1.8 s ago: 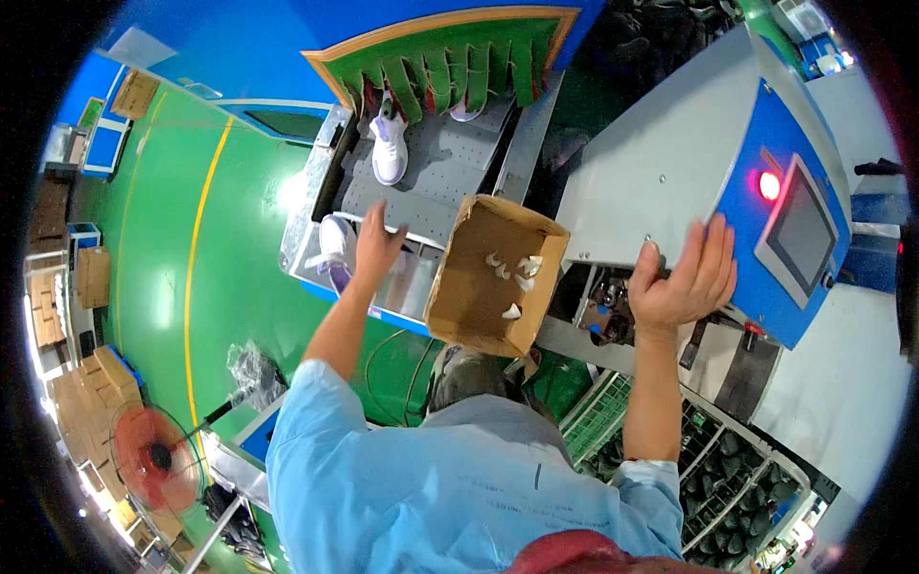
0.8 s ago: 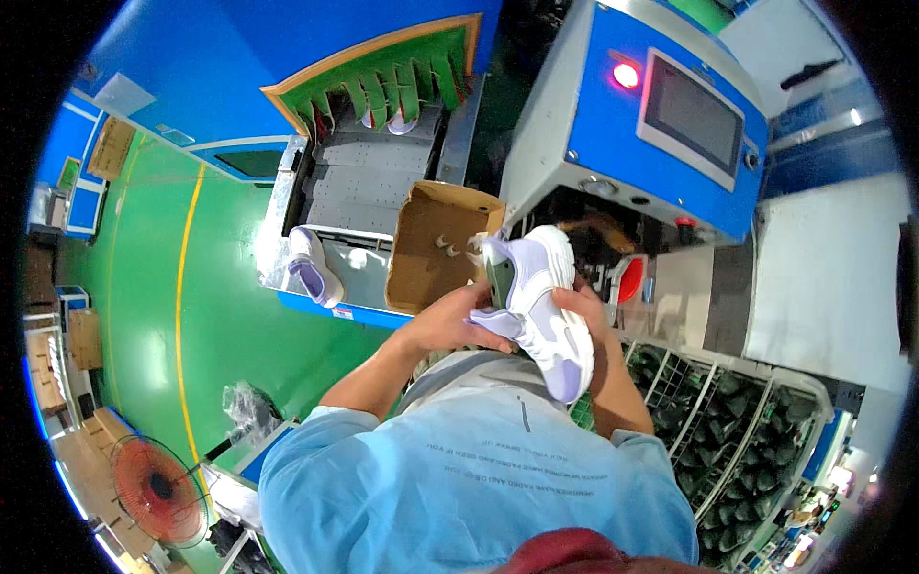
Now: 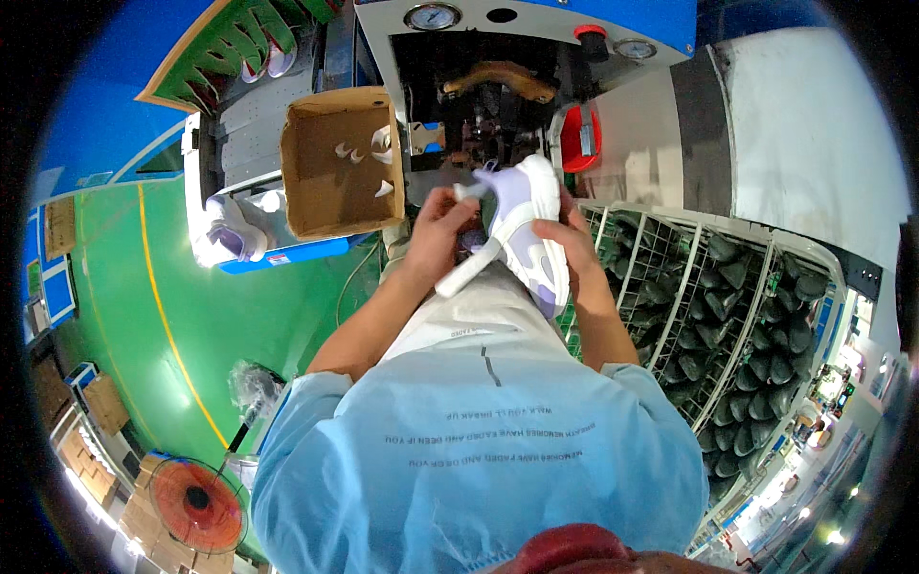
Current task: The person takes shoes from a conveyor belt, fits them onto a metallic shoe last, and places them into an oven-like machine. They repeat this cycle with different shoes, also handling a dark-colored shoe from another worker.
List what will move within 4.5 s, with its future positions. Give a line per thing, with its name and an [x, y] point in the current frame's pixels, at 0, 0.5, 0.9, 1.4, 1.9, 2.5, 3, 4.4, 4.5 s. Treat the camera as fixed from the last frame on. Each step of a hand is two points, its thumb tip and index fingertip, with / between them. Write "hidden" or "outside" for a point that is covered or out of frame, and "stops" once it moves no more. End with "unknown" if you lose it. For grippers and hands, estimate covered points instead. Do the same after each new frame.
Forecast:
white and lavender sneaker: [528, 230] [512, 144] [497, 140] [500, 196] [530, 176] [502, 116] [505, 121] [541, 272] [546, 272]
dark green shoe last: [487, 210] hidden hidden hidden hidden hidden hidden [775, 481] [775, 475]
left hand: [469, 199]/[467, 198] [475, 168]/[479, 173] [456, 169]/[450, 176] [431, 179]/[416, 182] [495, 212]/[477, 198] [490, 174]/[496, 182] [459, 185]/[467, 196] [501, 237]/[497, 230] [503, 236]/[499, 230]
right hand: [536, 225]/[541, 174] [503, 142]/[535, 84] [494, 146]/[522, 91] [514, 187]/[515, 153] [544, 176]/[565, 142] [498, 120]/[516, 71] [508, 148]/[538, 105] [753, 491]/[766, 498] [754, 488]/[767, 492]

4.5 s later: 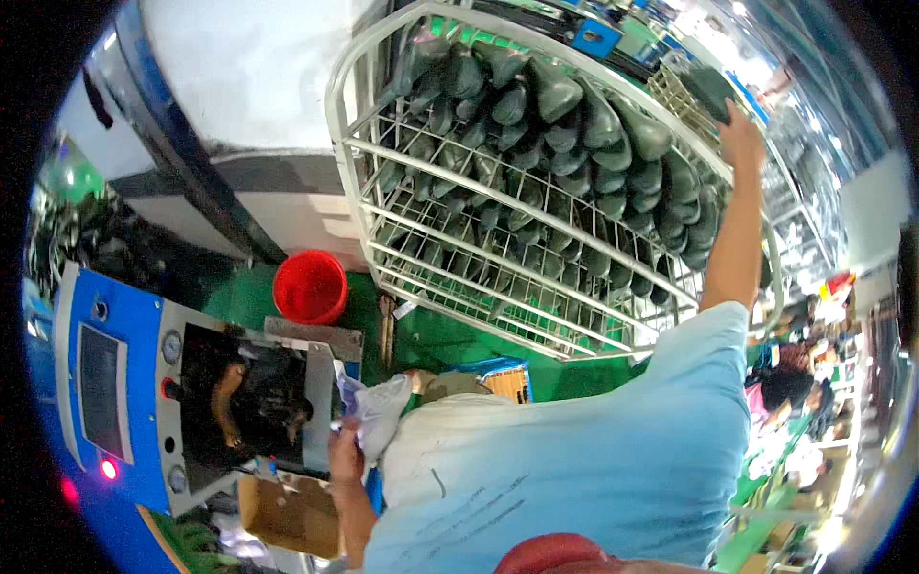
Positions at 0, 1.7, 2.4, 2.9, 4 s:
white and lavender sneaker: [373, 409] outside hidden hidden hidden
left hand: [351, 422]/[353, 415] [657, 572]/[664, 566] [255, 514]/[255, 527] [241, 502]/[240, 516] [317, 567]/outside
right hand: [722, 125]/[731, 104] [242, 424]/[235, 417] [176, 487]/[148, 468] [186, 480]/[155, 457] [169, 477]/[147, 466]

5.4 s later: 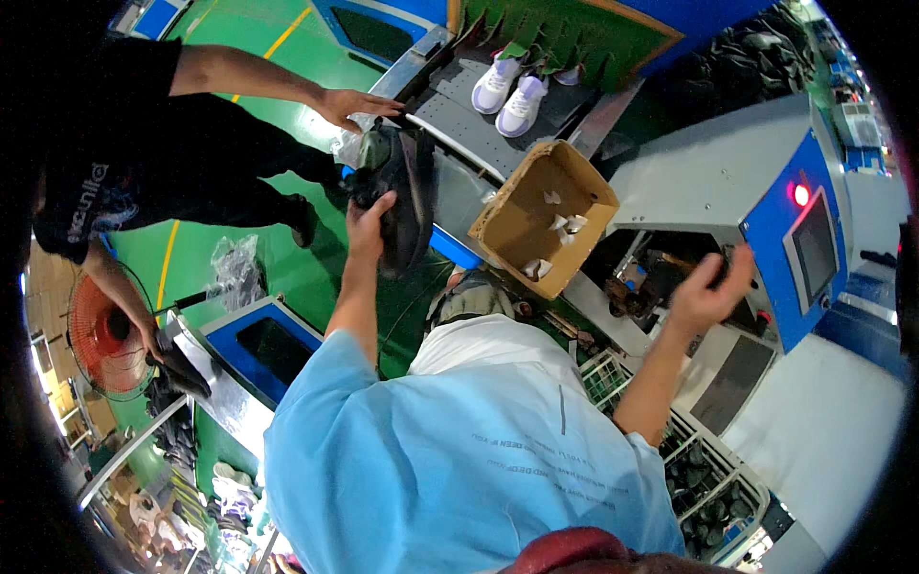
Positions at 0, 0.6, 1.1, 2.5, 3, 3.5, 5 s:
black and grey sneaker: [398, 194] [687, 379] [706, 440] [695, 428] [701, 409] [692, 351] [619, 434]
large green shoe last: [375, 149] [677, 277] [702, 377] [679, 357] [679, 340] hidden [655, 330]
left hand: [393, 197]/[378, 184] [600, 291]/[618, 280] [609, 237]/[632, 258] [634, 373]/[628, 365] [622, 350]/[621, 350] [590, 323]/[591, 324] [611, 367]/[589, 396]
right hand: [716, 255]/[742, 247] [703, 366]/[685, 312] [703, 409]/[704, 374] [675, 410]/[666, 381] [684, 388]/[681, 367] [663, 316]/[706, 309] [618, 429]/[655, 412]

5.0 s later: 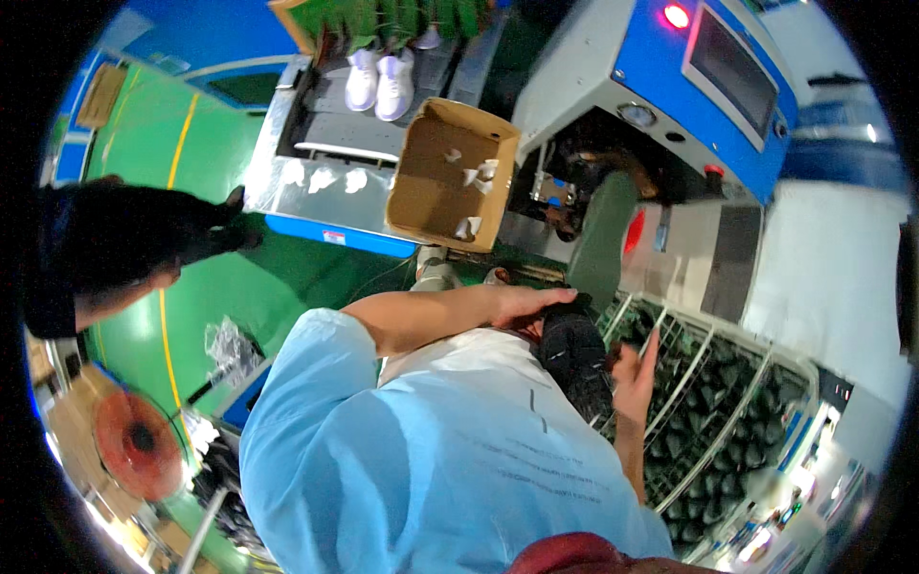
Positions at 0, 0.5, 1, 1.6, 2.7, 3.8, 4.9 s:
black and grey sneaker: [577, 362] [533, 299] [356, 172] [242, 174] hidden [84, 188] hidden
white and lavender sneaker: [393, 86] [393, 86] [393, 86] [393, 86] [392, 82] [534, 179] [602, 292]
large green shoe last: [603, 237] [600, 239] [694, 365] [767, 508] hidden hidden hidden
left hand: [573, 293]/[561, 332] [469, 256]/[481, 269] [318, 145]/[328, 141] [184, 206]/[195, 182] [386, 109]/[365, 100] [517, 188]/[530, 186] [572, 267]/[556, 260]
right hand: [606, 356]/[644, 322] [608, 276]/[609, 253] [679, 417]/[694, 388] [757, 523]/[761, 520] [706, 244]/[713, 213] [525, 206]/[580, 155] [608, 308]/[621, 255]

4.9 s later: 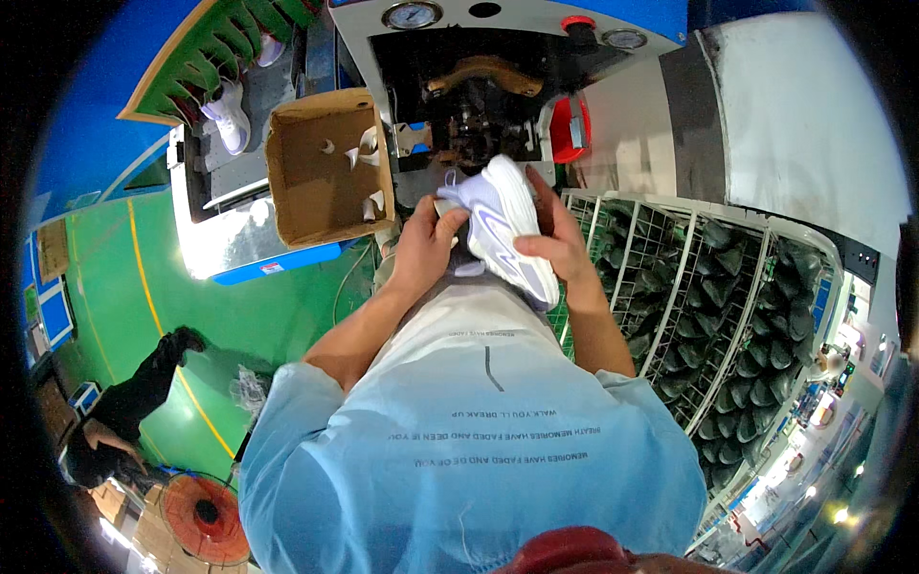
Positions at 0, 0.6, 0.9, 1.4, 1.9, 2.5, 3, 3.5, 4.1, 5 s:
white and lavender sneaker: [503, 230] [497, 136] [496, 113] [496, 146] [458, 245] [458, 249] [537, 259] [247, 183] [223, 257] [223, 257]
white and lavender sneaker: [230, 119] [230, 119] [230, 119] [230, 119] [230, 119] [230, 119] [230, 119] [230, 119] [221, 120] [401, 200]
dark green shoe last: hidden hidden hidden [493, 97] [497, 155] [746, 351] [779, 421] hidden hidden hidden
left hand: [465, 211]/[451, 208] [472, 160]/[484, 172] [412, 162]/[420, 179] [442, 164]/[452, 179] [467, 234]/[455, 255] [448, 254]/[437, 247] [546, 259]/[527, 253] [210, 248]/[224, 228] [251, 136]/[227, 135] [388, 260]/[382, 172]
right hand: [521, 244]/[524, 174] [483, 142]/[510, 81] [485, 129]/[517, 79] [487, 181]/[522, 144] [505, 184]/[516, 163] [731, 378]/[750, 382] [771, 445]/[782, 435] [817, 395]/[828, 385] [366, 24]/outside [433, 178]/[413, 146]

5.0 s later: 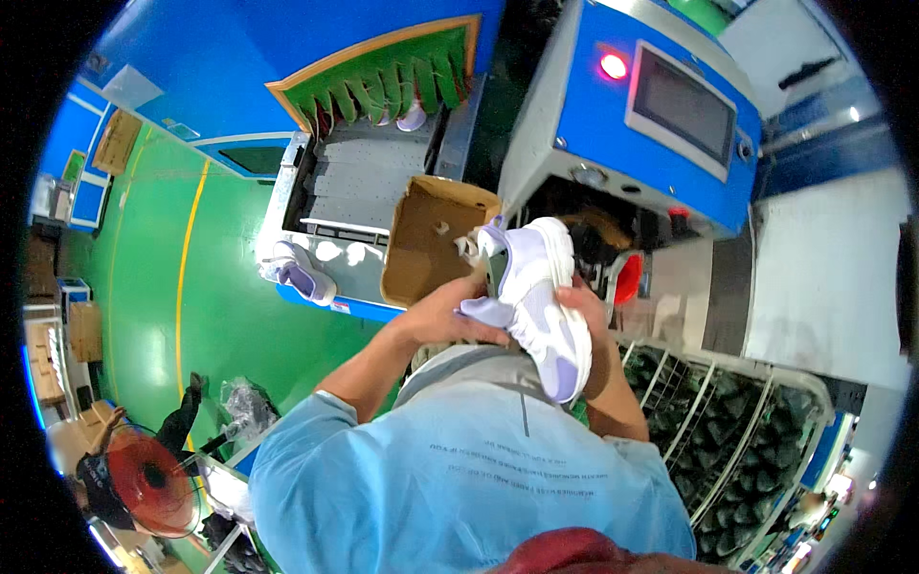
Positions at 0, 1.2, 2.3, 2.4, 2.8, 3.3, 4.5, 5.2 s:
white and lavender sneaker: [540, 306] [602, 292] [595, 330] [601, 332] [612, 304] [595, 273] [544, 361] [553, 363]
dark green shoe last: [495, 273] hidden [568, 295] [580, 301] hidden hidden [578, 289] [742, 537]
left hand: [502, 346]/[511, 277] [557, 292]/[556, 293] [576, 347]/[555, 332] [571, 357]/[553, 342] [575, 320]/[555, 317] [573, 294]/[572, 304] [538, 345]/[539, 353] [520, 326]/[515, 318]
right hand: [554, 297]/[537, 266] [597, 283]/[634, 251] [598, 335]/[586, 319] [604, 336]/[594, 316] [614, 305]/[640, 277] [586, 265]/[609, 230] [578, 306]/[577, 295] [721, 545]/[737, 553]

